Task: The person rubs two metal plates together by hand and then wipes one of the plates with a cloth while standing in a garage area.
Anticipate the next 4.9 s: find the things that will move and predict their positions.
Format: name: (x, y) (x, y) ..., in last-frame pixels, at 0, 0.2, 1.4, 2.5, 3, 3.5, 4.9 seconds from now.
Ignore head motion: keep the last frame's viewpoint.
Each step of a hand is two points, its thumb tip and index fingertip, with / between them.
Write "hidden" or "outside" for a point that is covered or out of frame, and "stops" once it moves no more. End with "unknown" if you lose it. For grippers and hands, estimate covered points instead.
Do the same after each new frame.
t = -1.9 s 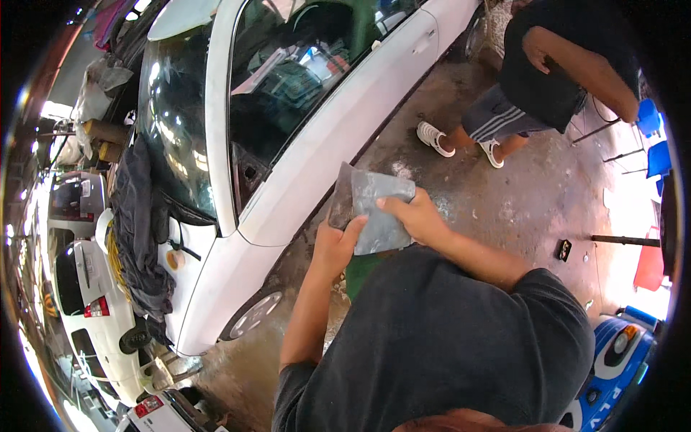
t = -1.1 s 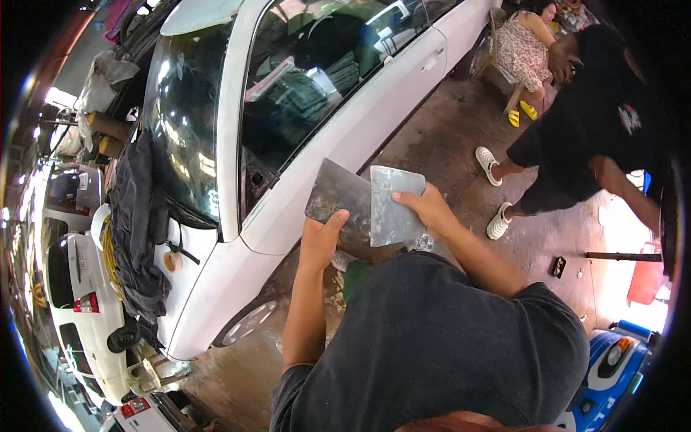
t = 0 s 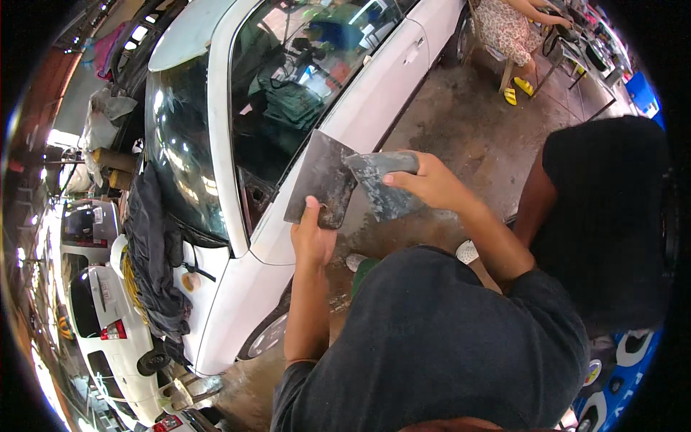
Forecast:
dark steel plate: (322, 180) (321, 178) (319, 208) (315, 219) (309, 216) (311, 215) (300, 258)
mottled blue-grey metal plate: (384, 184) (408, 189) (357, 186) (351, 244) (352, 245) (356, 246) (329, 272)
left hand: (311, 195)/(319, 179) (287, 194)/(313, 171) (328, 233)/(318, 211) (319, 237)/(312, 221) (305, 232)/(304, 217) (302, 231)/(302, 214) (303, 278)/(306, 269)
right hand: (388, 179)/(380, 169) (410, 180)/(400, 171) (353, 189)/(351, 176) (351, 227)/(348, 211) (350, 233)/(346, 214) (351, 237)/(353, 223) (326, 264)/(320, 248)

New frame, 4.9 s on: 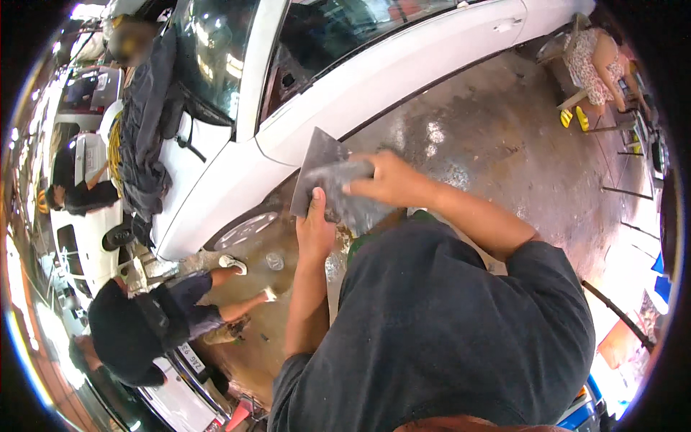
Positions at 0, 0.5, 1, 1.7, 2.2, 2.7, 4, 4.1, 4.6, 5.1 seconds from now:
dark steel plate: (318, 164) (268, 266) (256, 318) (223, 314) (199, 306) (188, 328) (166, 342) (167, 339) (170, 331) (171, 327)
mottled blue-grey metal plate: (348, 192) (276, 254) (239, 315) (201, 300) (179, 296) (172, 320) (153, 329) (162, 327) (164, 324) (165, 321)
left hand: (315, 188)/(319, 179) (282, 281)/(277, 263) (266, 324)/(262, 313) (227, 317)/(229, 311) (203, 307)/(204, 302) (189, 328)/(189, 323) (165, 342)/(165, 339) (167, 337)/(165, 336) (170, 328)/(169, 325) (168, 324)/(169, 319)
right hand: (350, 182)/(346, 161) (271, 254)/(273, 239) (232, 315)/(234, 304) (201, 307)/(202, 301) (179, 301)/(182, 298) (171, 323)/(173, 320) (153, 333)/(153, 330) (158, 327)/(159, 324) (161, 325)/(164, 323) (162, 321)/(165, 317)

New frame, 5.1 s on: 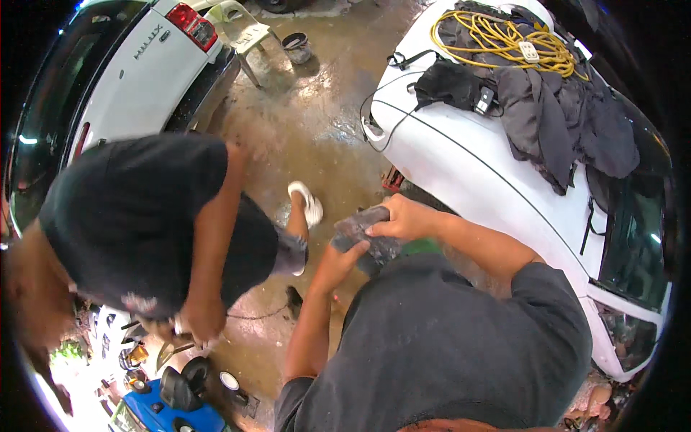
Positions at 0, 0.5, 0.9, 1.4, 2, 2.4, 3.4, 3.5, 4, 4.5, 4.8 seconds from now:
dark steel plate: (352, 247) (316, 164) (326, 127) (303, 84) (288, 88) (317, 89) (370, 108) (366, 106) (383, 83) (309, 72) (307, 54)
mottled blue-grey metal plate: (367, 232) (337, 141) (331, 98) (312, 60) (303, 83) (341, 92) (393, 109) (390, 107) (385, 112) (322, 69) (317, 64)
left hand: (364, 242)/(362, 229) (332, 161)/(324, 148) (330, 118)/(331, 115) (310, 77)/(317, 76) (294, 90)/(305, 91) (328, 93)/(340, 97) (381, 108)/(393, 112) (380, 103)/(390, 108) (372, 93)/(396, 91) (316, 74)/(327, 80) (312, 54)/(327, 60)
right hand: (372, 232)/(370, 225) (333, 135)/(329, 136) (331, 95)/(326, 97) (310, 57)/(318, 64) (297, 79)/(312, 88) (339, 88)/(350, 99) (392, 104)/(396, 106) (390, 101)/(395, 103) (388, 108)/(397, 112) (318, 71)/(327, 77) (314, 58)/(324, 63)

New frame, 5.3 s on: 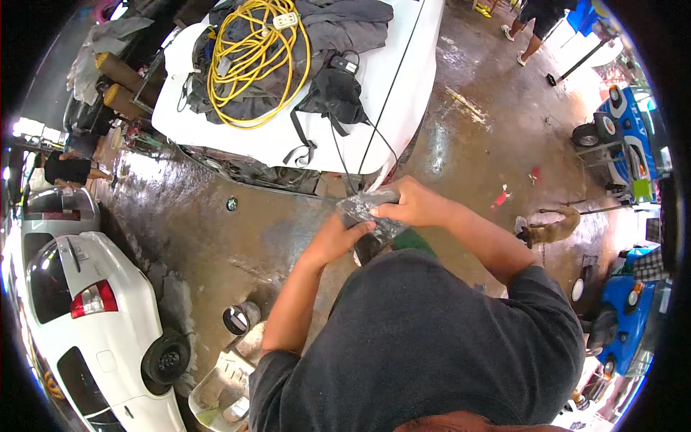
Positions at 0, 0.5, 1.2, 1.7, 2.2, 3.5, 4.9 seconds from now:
dark steel plate: (365, 242) (339, 223) (357, 234) (360, 237) (360, 256) (251, 170) (131, 214)
mottled blue-grey metal plate: (373, 214) (377, 209) (385, 214) (384, 214) (367, 228) (234, 229) (142, 261)
left hand: (372, 226)/(370, 210) (355, 226)/(344, 197) (369, 231)/(360, 200) (371, 233)/(365, 202) (367, 242)/(365, 228) (224, 227)/(201, 230) (152, 268)/(148, 261)
right hand: (378, 209)/(375, 203) (376, 200)/(370, 192) (386, 209)/(383, 201) (388, 213)/(382, 203) (375, 226)/(371, 217) (254, 159)/(250, 165) (129, 212)/(130, 211)

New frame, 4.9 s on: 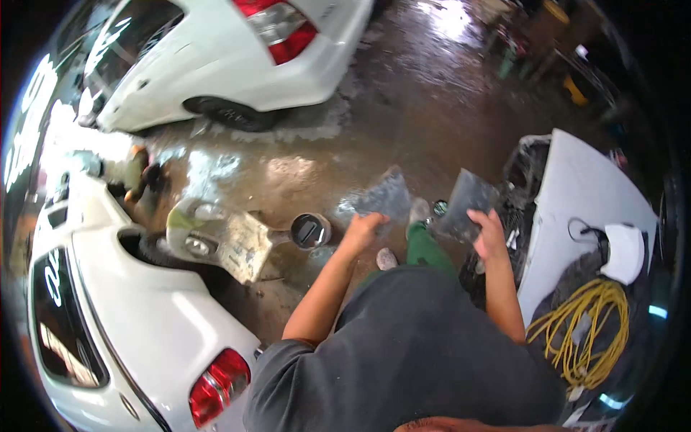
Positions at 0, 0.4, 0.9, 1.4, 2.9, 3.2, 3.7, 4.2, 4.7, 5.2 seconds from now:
dark steel plate: (468, 205) (438, 114) (453, 94) (472, 89) (529, 310) (528, 324) (541, 327) (547, 351) (538, 360) (536, 362)
mottled blue-grey metal plate: (383, 199) (421, 123) (436, 101) (441, 102) (524, 313) (526, 333) (540, 337) (522, 316) (531, 304) (543, 316)
left hand: (375, 234)/(386, 219) (432, 141)/(428, 122) (437, 114)/(446, 91) (426, 111)/(453, 98) (511, 299)/(518, 304) (514, 325)/(527, 334) (524, 330)/(544, 340) (520, 304)/(532, 313) (548, 296)/(545, 300) (546, 313)/(545, 311)
right hand: (472, 211)/(471, 195) (441, 136)/(431, 111) (451, 109)/(452, 91) (463, 99)/(465, 101) (511, 318)/(537, 320) (515, 336)/(536, 340) (530, 338)/(546, 344) (545, 353)/(549, 350) (528, 362)/(538, 363) (545, 373)/(540, 384)

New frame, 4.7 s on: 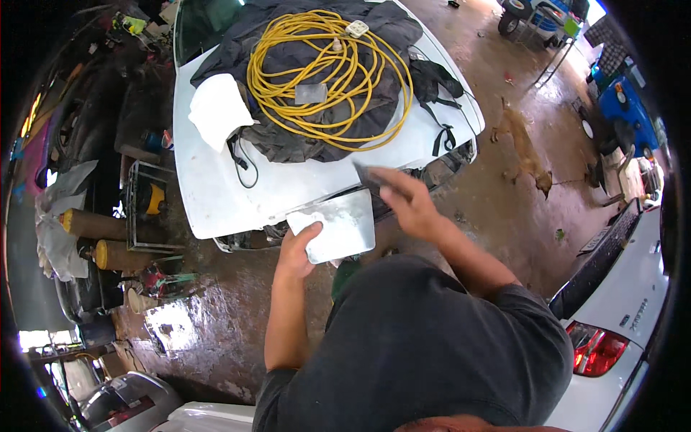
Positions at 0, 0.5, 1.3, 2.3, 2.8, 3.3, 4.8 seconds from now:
dark steel plate: (373, 179) (376, 160) (398, 189) (397, 188) (375, 197) (376, 201) (372, 203)
mottled blue-grey metal plate: (335, 226) (332, 218) (357, 189) (354, 177) (365, 217) (357, 218) (353, 220)
left hand: (314, 222)/(320, 207) (327, 225)/(327, 213) (351, 217)/(355, 216) (339, 189)/(340, 178) (353, 202)/(349, 186) (356, 206)/(355, 199) (350, 207)/(351, 196)
right hand: (384, 194)/(375, 175) (377, 142)/(390, 120) (400, 174)/(388, 167) (402, 177)/(395, 174) (374, 195)/(370, 190) (377, 199)/(374, 187) (375, 200)/(372, 191)

